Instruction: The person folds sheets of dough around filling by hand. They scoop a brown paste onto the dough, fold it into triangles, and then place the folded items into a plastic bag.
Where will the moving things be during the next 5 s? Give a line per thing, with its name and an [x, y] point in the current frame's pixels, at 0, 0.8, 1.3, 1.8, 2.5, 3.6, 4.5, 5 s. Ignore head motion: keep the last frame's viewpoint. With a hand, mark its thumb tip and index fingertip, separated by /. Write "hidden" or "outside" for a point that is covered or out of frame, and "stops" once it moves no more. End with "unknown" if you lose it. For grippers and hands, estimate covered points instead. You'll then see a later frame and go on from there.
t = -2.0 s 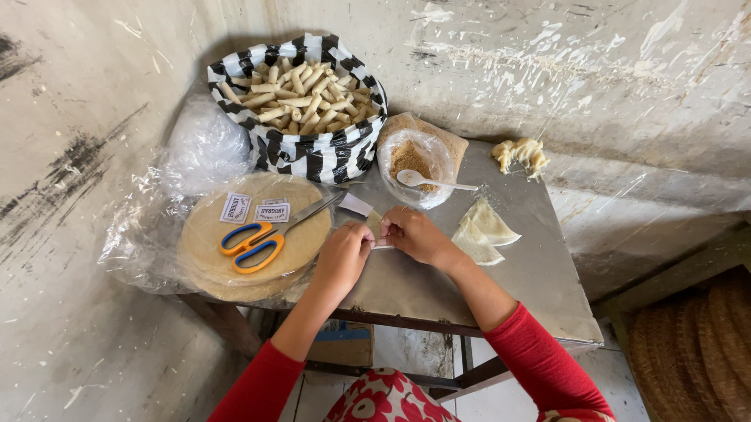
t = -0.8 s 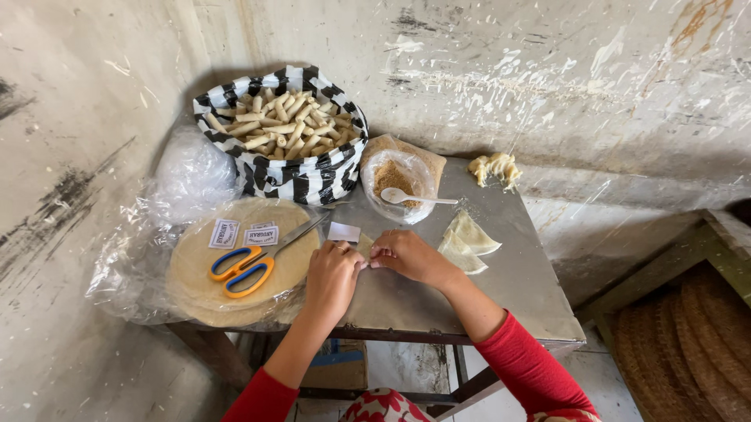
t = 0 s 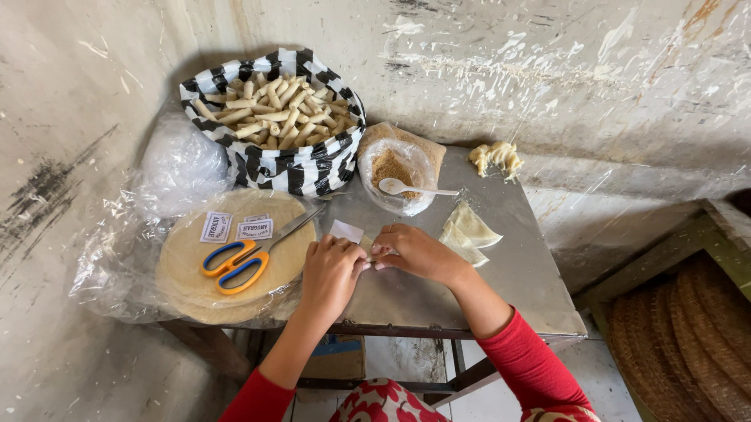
triangular dough wrapper: [367, 254] [368, 251] [370, 244] [370, 235] [471, 128] hidden hidden hidden
triangular dough wrapper: [462, 249] [462, 249] [462, 249] [462, 249] [462, 249] [462, 249] [430, 256] [388, 256]
left hand: [364, 264]/[360, 259] [356, 253]/[359, 234] [343, 256]/[343, 221] [344, 259]/[345, 221] [357, 257]/[348, 225] [437, 293]/[433, 275] [412, 251]/[402, 238] [361, 257]/[363, 237]
right hand: [378, 266]/[377, 254] [380, 258]/[377, 254] [391, 250]/[369, 237] [384, 244]/[371, 221] [457, 145]/[469, 144] [442, 199]/[445, 182] [421, 171]/[420, 169] [434, 171]/[425, 171]

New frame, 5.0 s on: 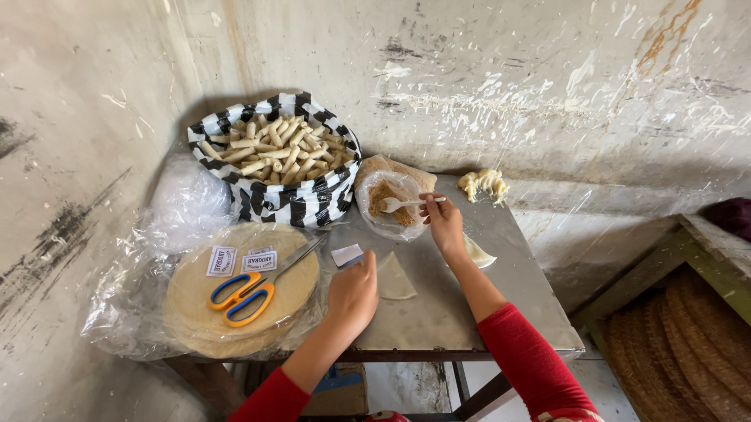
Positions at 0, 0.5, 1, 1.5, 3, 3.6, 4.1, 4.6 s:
white plastic spoon: [408, 203] [412, 210] [390, 247] [387, 250] [409, 210] stops
triangular dough wrapper: [393, 279] [378, 276] [378, 276] [378, 276] [378, 271] [370, 268] stops
left hand: [367, 282]/[367, 263] [359, 283]/[354, 268] [353, 277]/[346, 266] [353, 279]/[343, 257] [363, 287]/[364, 281] [362, 285]/[362, 282] [361, 278]/[361, 275] [365, 272]/[359, 271]
right hand: [430, 197]/[421, 198] [448, 195]/[433, 201] [411, 211]/[403, 224] [399, 230]/[398, 237] [386, 270]/[394, 265] [379, 260]/[379, 257] [374, 287]/[372, 276] [375, 269]/[374, 255]

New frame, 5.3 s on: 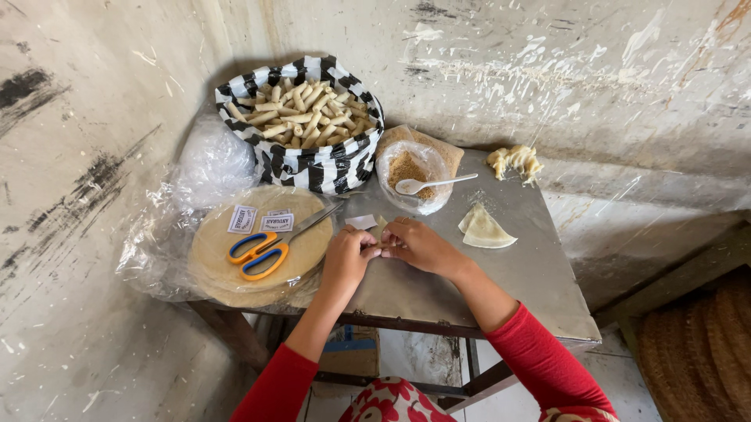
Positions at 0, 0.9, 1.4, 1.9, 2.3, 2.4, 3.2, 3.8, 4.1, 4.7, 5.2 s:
white plastic spoon: [429, 183] [429, 183] [429, 183] [429, 183] [429, 183] [429, 183] [429, 183] [438, 178] [445, 175] [428, 177] [446, 174]
triangular dough wrapper: [379, 237] [380, 240] [401, 264] [390, 260] [391, 241] [388, 240] [475, 160] hidden hidden hidden hidden
left hand: [380, 249]/[372, 241] [375, 247]/[371, 245] [393, 272]/[387, 269] [380, 246]/[368, 233] [362, 232]/[354, 223] [359, 231]/[351, 222] [402, 258]/[398, 255] [465, 243]/[462, 245] [463, 239]/[460, 228] [469, 250]/[464, 240] [464, 241]/[453, 231]
right hand: [386, 247]/[387, 240] [389, 244]/[388, 238] [410, 264]/[409, 262] [417, 275]/[401, 259] [411, 242]/[386, 214] [407, 246]/[384, 215] [476, 158]/[486, 152] [468, 164]/[463, 167] [458, 166]/[462, 165] [452, 172]/[446, 172] [494, 167]/[479, 171]

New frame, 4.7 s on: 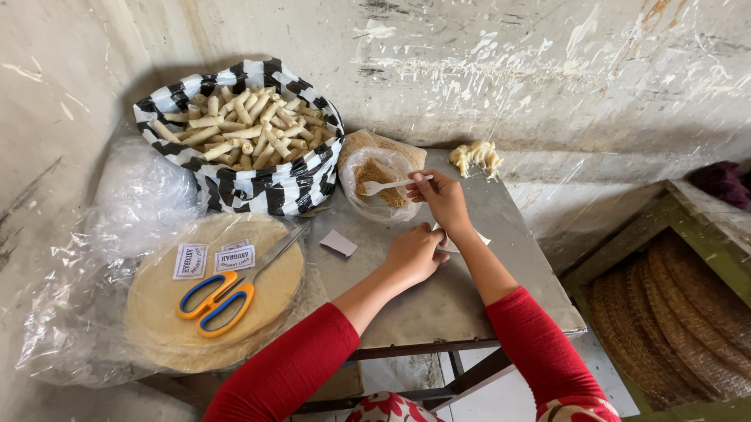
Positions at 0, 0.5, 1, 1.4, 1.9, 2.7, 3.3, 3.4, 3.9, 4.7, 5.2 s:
white plastic spoon: [393, 184] [411, 179] [488, 231] [495, 238] [488, 243] [395, 199] stops
triangular dough wrapper: [447, 240] [447, 230] [458, 231] [460, 232] [459, 232] [455, 238] [447, 237] [447, 237] [448, 239] [445, 248] [443, 255]
left hand: [445, 257]/[439, 246] [437, 247]/[425, 238] [449, 240]/[429, 245] [443, 243]/[433, 243] [440, 244]/[433, 243] [436, 243]/[425, 236] [430, 242]/[433, 223] [431, 243]/[434, 224] [436, 252]/[436, 228] [425, 246]/[421, 229] [422, 249]/[419, 232]
right hand: [418, 177]/[411, 176] [459, 167]/[444, 173] [541, 225]/[523, 227] [536, 235]/[524, 233] [521, 258]/[516, 251] [455, 203]/[464, 199] [459, 239]/[467, 225] [458, 237]/[462, 225] [459, 236]/[463, 228] [480, 240]/[480, 231] [509, 239]/[506, 233]

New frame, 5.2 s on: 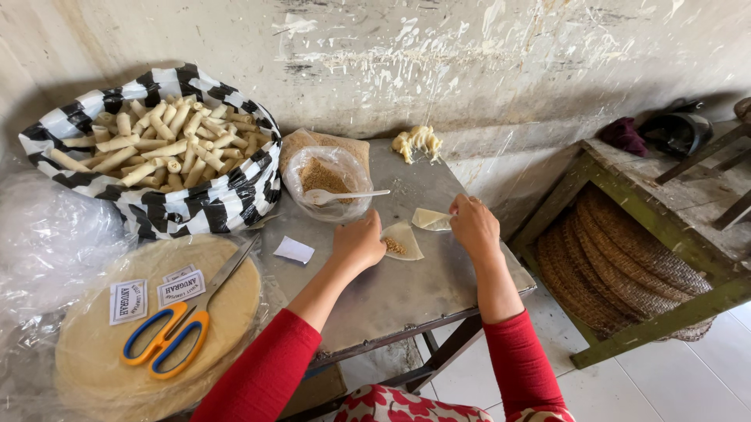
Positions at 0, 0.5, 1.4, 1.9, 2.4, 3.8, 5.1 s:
left hand: [379, 241]/[373, 225] [376, 243]/[377, 237] [376, 254]/[377, 229] [379, 266]/[380, 235] [377, 267]/[381, 241] [379, 255]/[382, 249] [383, 250]/[379, 244]
right hand: [458, 217]/[454, 212] [448, 217]/[443, 214] [412, 240]/[424, 238] [405, 239]/[408, 240] [403, 247]/[408, 240] [395, 255]/[394, 247] [395, 245]/[395, 244]

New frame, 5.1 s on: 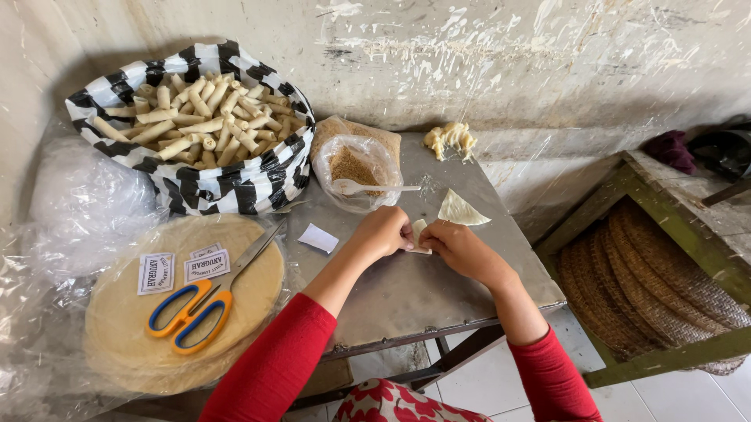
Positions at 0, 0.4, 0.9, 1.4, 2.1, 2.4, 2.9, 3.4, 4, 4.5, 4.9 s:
white plastic spoon: [368, 188] [368, 188] [368, 188] [368, 188] [368, 188] [368, 188] [368, 188] [368, 188] [368, 169] [366, 167] [379, 165]
triangular dough wrapper: [419, 239] [417, 236] [419, 238] [420, 252] [420, 232] [423, 218] [314, 57] hidden hidden hidden hidden
left hand: [411, 248]/[407, 242] [410, 242]/[402, 235] [416, 245]/[409, 240] [419, 261]/[404, 235] [405, 195]/[402, 179] [397, 190]/[393, 175] [407, 195]/[404, 186] [444, 240]/[434, 209] [452, 251]/[446, 225] [438, 253]/[433, 235] [440, 255]/[436, 232]
right hand: [426, 245]/[426, 243] [425, 244]/[429, 236] [429, 246]/[427, 243] [433, 256]/[430, 250] [445, 234]/[413, 210] [429, 224]/[423, 202] [334, 88]/[340, 69] [377, 165]/[387, 154] [384, 164]/[385, 157] [385, 160]/[379, 158] [399, 151]/[392, 153]

